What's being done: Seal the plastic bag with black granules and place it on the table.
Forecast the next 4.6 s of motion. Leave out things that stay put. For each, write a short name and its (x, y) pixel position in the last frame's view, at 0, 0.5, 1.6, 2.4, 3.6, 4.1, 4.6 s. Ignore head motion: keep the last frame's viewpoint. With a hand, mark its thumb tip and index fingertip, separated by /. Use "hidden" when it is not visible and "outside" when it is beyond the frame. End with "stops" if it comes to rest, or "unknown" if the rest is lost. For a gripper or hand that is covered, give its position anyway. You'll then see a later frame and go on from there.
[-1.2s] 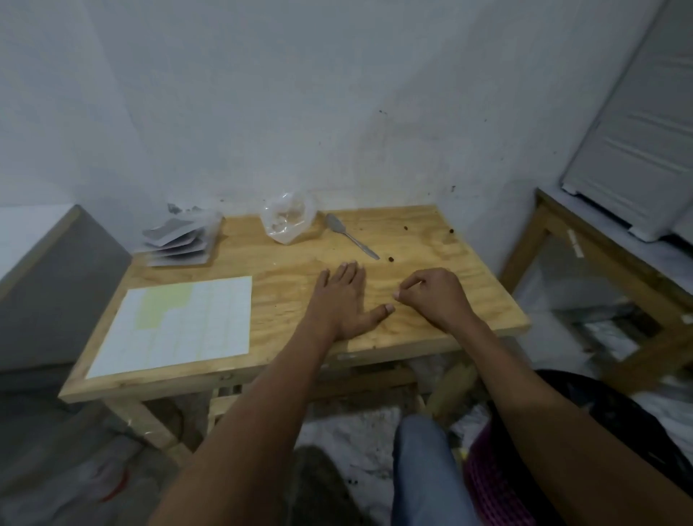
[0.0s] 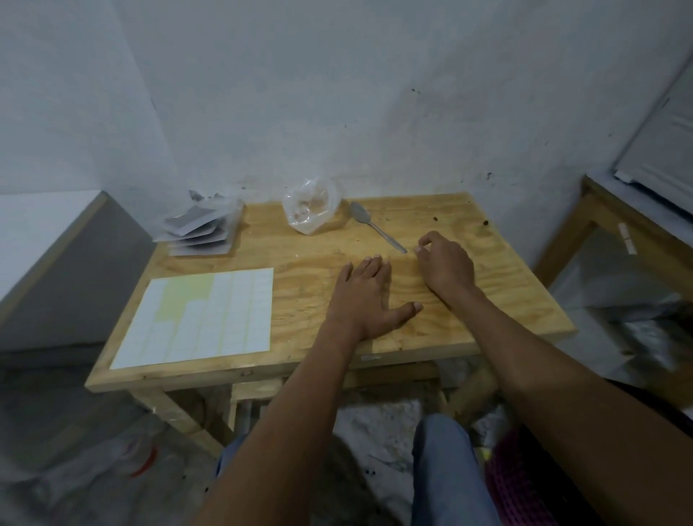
left hand: (417, 301)/(385, 258) (418, 301)/(386, 260) (418, 258)/(351, 225) (403, 269)/(357, 229) (393, 272)/(347, 230) (394, 272)/(350, 229) (482, 274)/(442, 225)
right hand: (421, 243)/(423, 245) (433, 235)/(433, 246) (439, 215)/(445, 211) (424, 202)/(426, 206) (377, 224)/(376, 220) (446, 211)/(439, 211) (503, 207)/(498, 228)

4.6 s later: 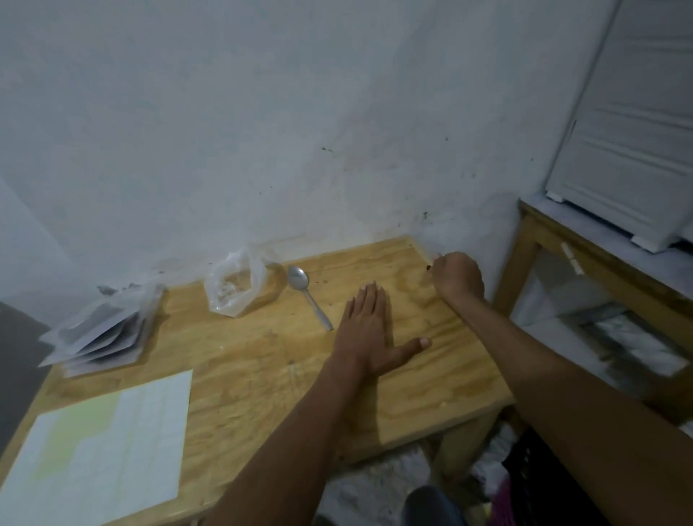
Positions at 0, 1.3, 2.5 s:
clear crumpled plastic bag: (235, 282) (235, 282) (528, 282)
left hand: (426, 336)/(379, 283) (299, 279)/(296, 273) (479, 298)/(493, 279)
right hand: (441, 252)/(441, 272) (388, 262)/(382, 268) (576, 308)/(589, 321)

